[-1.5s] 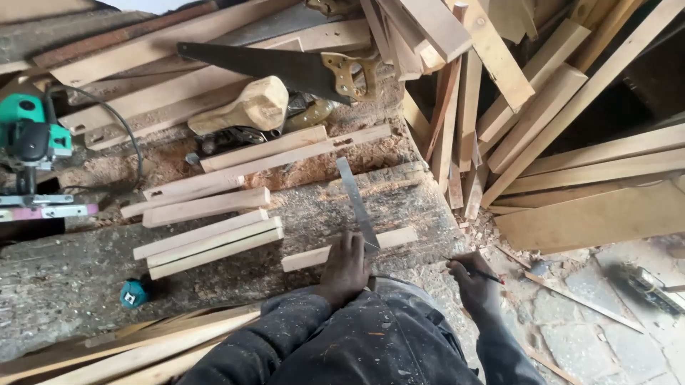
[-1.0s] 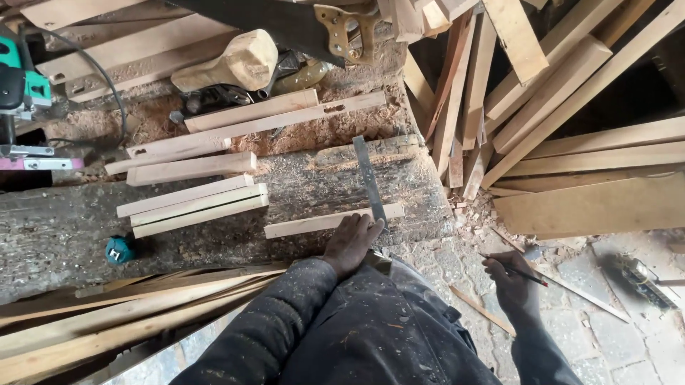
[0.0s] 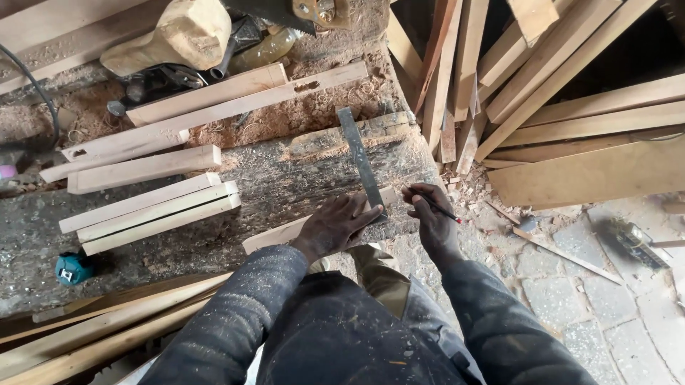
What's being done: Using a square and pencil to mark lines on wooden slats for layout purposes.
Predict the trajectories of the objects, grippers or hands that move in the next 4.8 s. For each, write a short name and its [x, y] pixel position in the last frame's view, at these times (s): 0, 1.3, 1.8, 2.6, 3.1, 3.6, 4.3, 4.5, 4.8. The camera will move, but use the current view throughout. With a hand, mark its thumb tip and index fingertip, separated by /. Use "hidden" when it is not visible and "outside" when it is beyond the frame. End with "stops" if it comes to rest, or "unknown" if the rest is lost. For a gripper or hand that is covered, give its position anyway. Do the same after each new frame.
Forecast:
metal try square: [362, 165] [373, 166] [373, 167] [379, 168] [381, 171] [381, 170] [372, 169] [366, 175] [348, 162]
black pencil with red end: [432, 205] [410, 216] [419, 224] [426, 244] [422, 196] [422, 203] [410, 203] [405, 203] [394, 195]
left hand: [359, 226]/[379, 211] [363, 227]/[383, 213] [363, 227]/[384, 213] [365, 228]/[384, 216] [364, 230]/[381, 219] [364, 229]/[382, 218] [361, 228]/[380, 212] [353, 236]/[367, 221] [342, 222]/[354, 207]
right hand: [413, 196]/[410, 187] [398, 210]/[394, 204] [399, 218]/[397, 219] [408, 237]/[397, 236] [411, 192]/[405, 198] [411, 202]/[410, 212] [394, 215]/[393, 193] [388, 208]/[387, 204] [379, 214]/[379, 195]

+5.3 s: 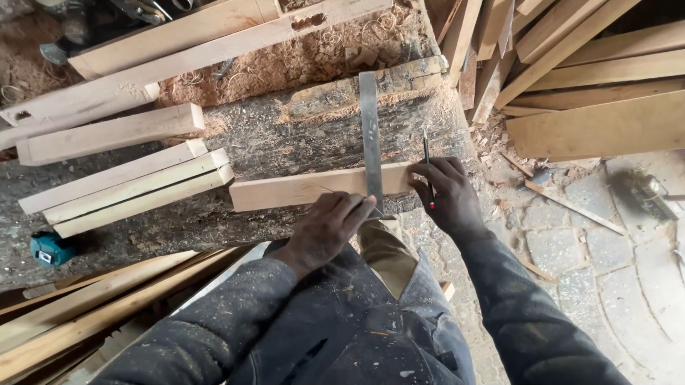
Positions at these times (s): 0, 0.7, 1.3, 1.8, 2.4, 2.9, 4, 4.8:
metal try square: [371, 145] [370, 141] [398, 190] [394, 195] [395, 196] [395, 199] [380, 188] [393, 181]
black pencil with red end: [428, 171] [435, 170] [463, 168] [451, 196] [420, 192] [448, 152] [418, 158] [449, 157]
short pale wooden slat: [322, 187] [324, 184] [323, 177] [323, 180] [323, 181] [323, 182] [326, 176] [319, 163]
left hand: [358, 217]/[372, 203] [319, 127]/[326, 122] [380, 165]/[381, 151] [371, 163]/[378, 143] [373, 166]/[379, 147] [376, 162]/[380, 156] [358, 162]/[359, 154] [375, 149]/[371, 132]
right hand: [410, 180]/[408, 169] [409, 185]/[416, 161] [459, 161]/[447, 148] [447, 192]/[433, 177] [414, 193]/[416, 186] [427, 149]/[427, 160] [406, 180]/[404, 164] [444, 162]/[435, 141]

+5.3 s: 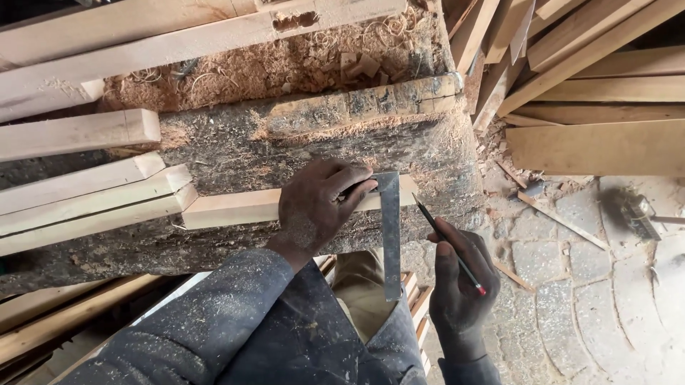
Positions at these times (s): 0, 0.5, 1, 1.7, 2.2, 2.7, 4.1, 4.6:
metal try square: [391, 231] [394, 233] [396, 232] [395, 232] [390, 238] [387, 220] [383, 220] [377, 218]
black pencil with red end: [449, 245] [444, 239] [432, 244] [446, 199] [423, 197] [449, 208] [453, 179] [408, 169]
left hand: [373, 187]/[366, 173] [376, 188]/[369, 174] [378, 188]/[370, 175] [377, 186]/[367, 173] [358, 198]/[346, 187] [359, 175]/[352, 162] [356, 177]/[353, 165] [348, 174]/[343, 165]
right hand: [445, 246]/[440, 223] [443, 240]/[435, 217] [425, 244]/[420, 228] [433, 201]/[430, 181] [405, 216]/[403, 201] [430, 210]/[423, 196] [432, 164]/[416, 157] [397, 198]/[388, 181]

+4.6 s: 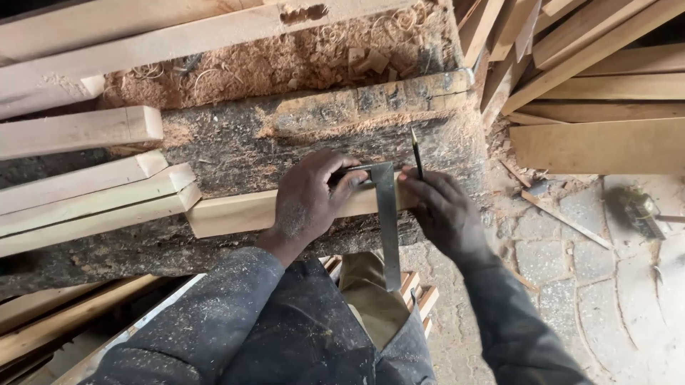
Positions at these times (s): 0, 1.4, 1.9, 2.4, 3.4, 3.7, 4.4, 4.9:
metal try square: [389, 220] [238, 315] [222, 294] [307, 280] [370, 273] [380, 278] [393, 278] [390, 285]
black pencil with red end: [420, 169] [270, 192] hidden hidden [461, 284] [473, 296] [466, 315] [439, 300]
short pale wooden slat: [303, 206] [306, 211] [383, 219] [331, 230] [289, 250] [294, 244] [301, 242] [299, 242]
left hand: [359, 175]/[353, 165] [123, 281]/[149, 274] [79, 273]/[127, 260] [247, 267]/[236, 230] [343, 229]/[343, 212] [354, 224]/[351, 209] [373, 224]/[372, 209] [378, 228]/[374, 215]
right hand: [407, 199]/[399, 182] [288, 237]/[265, 213] [374, 225]/[411, 207] [337, 224]/[342, 236] [445, 270]/[445, 271] [451, 288]/[448, 286] [457, 318]/[458, 275] [433, 306]/[423, 280]

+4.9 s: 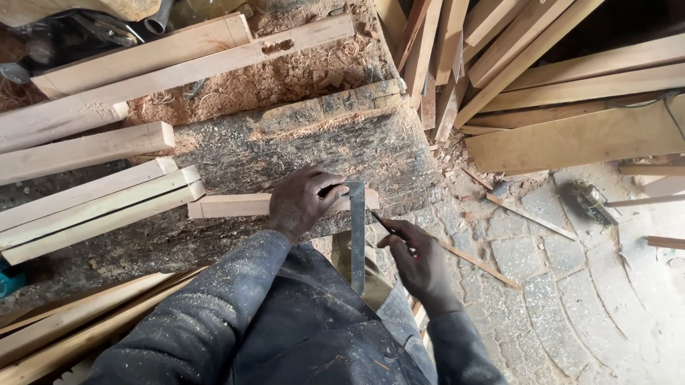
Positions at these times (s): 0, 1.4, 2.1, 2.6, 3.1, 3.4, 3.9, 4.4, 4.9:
metal try square: [358, 232] [354, 232] [338, 206] stops
black pencil with red end: [393, 232] [396, 192] [370, 156] [380, 196] [360, 179] [360, 180] [374, 198] [368, 159] [347, 159]
short pale wooden slat: [284, 204] [283, 211] [270, 195] [264, 194] [268, 194] [268, 194] [267, 195] [266, 193] [267, 201]
left hand: [342, 186]/[340, 181] [332, 190]/[328, 188] [312, 165]/[308, 160] [312, 161]/[307, 156] [313, 165]/[308, 158] [314, 165]/[309, 156] [317, 164]/[310, 157] [317, 161]/[308, 157] [301, 168]/[295, 173]
right hand: [388, 236]/[380, 221] [381, 202]/[375, 188] [358, 173]/[352, 166] [373, 197]/[369, 183] [353, 179]/[349, 168] [353, 182]/[349, 170] [365, 197]/[362, 201] [367, 178]/[353, 162] [349, 188]/[346, 177]

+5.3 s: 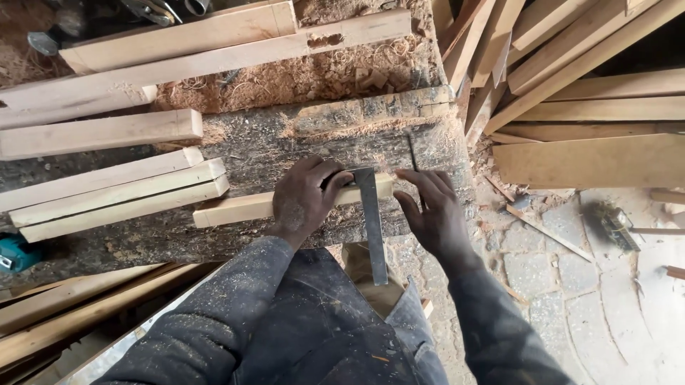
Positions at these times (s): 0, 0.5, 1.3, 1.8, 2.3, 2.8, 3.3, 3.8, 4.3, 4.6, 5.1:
metal try square: [372, 221] [372, 223] [373, 222] [373, 224] [373, 227] [376, 226] [364, 197] stops
black pencil with red end: [416, 171] [425, 221] [401, 220] [409, 182] [394, 176] [395, 179] [392, 159] [422, 196] [412, 196] [395, 183] [400, 201]
short pale wooden slat: [294, 201] [293, 203] [292, 203] [295, 203] [293, 203] [293, 206] [291, 195] [290, 191] stops
left hand: [349, 176]/[340, 173] [347, 176]/[341, 173] [350, 178]/[341, 173] [350, 179]/[344, 173] [352, 180]/[344, 176] [347, 178]/[338, 177] [342, 157]/[332, 155] stops
right hand: [395, 194]/[396, 175] [427, 232]/[415, 198] [398, 229]/[391, 202] [401, 174]/[386, 179] [387, 198]/[384, 182] [384, 215]/[383, 194] [383, 176]/[377, 162] [410, 201]/[410, 170] [403, 195]/[395, 171] [384, 185]/[378, 164] [388, 196]/[384, 196]

